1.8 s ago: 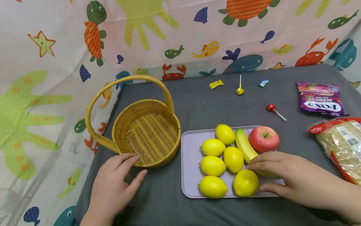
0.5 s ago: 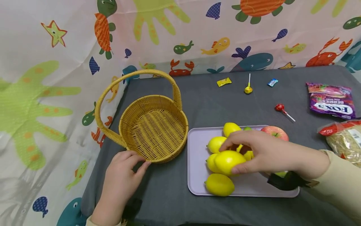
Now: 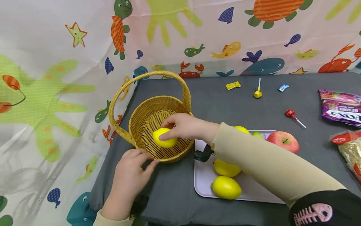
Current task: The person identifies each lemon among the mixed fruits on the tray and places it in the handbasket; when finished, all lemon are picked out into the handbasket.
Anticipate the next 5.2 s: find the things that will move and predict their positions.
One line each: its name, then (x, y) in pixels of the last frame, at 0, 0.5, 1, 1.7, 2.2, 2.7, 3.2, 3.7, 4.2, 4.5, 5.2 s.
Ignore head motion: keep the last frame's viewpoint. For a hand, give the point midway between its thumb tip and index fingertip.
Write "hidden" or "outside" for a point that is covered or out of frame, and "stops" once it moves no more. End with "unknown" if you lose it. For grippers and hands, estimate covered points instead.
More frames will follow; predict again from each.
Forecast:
yellow lemon: (165, 137) (163, 151) stops
yellow lemon: (226, 188) (226, 188) (226, 188) (226, 188) (222, 187) (189, 141) (178, 144) stops
yellow lemon: (226, 168) (226, 168) (226, 168) (226, 168) (226, 168) (226, 168) (226, 168) (226, 168) (223, 174) (221, 181) (190, 141)
right hand: (163, 135) (162, 150) (160, 136) (219, 181) (219, 189) (187, 143) (177, 146) (186, 139) (218, 176) (217, 184) (184, 139)

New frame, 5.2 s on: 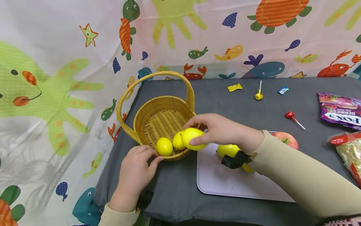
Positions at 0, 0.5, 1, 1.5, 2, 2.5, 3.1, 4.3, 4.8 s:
yellow lemon: (193, 139) (168, 124) (170, 131) stops
yellow lemon: (248, 167) (248, 167) (248, 167) (248, 167) (254, 160) (249, 167) (206, 133) (181, 129) (184, 127)
right hand: (188, 137) (164, 121) (165, 127) (208, 125) (248, 163) (242, 168) (201, 129) (178, 128) (184, 124)

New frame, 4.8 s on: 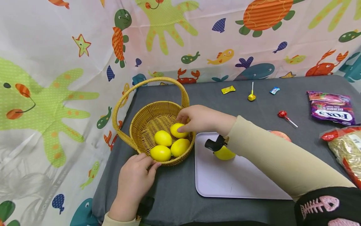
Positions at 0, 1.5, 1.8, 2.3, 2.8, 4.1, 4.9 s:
yellow lemon: (225, 152) (203, 138) (164, 120) (163, 122) stops
yellow lemon: (237, 137) (237, 137) hidden hidden hidden (238, 138) (201, 130)
right hand: (179, 127) (196, 135) (161, 117) (159, 119) (161, 120) (228, 132) (194, 127)

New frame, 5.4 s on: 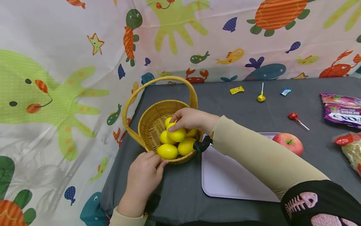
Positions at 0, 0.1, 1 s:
right hand: (171, 127) (171, 128) (165, 137)

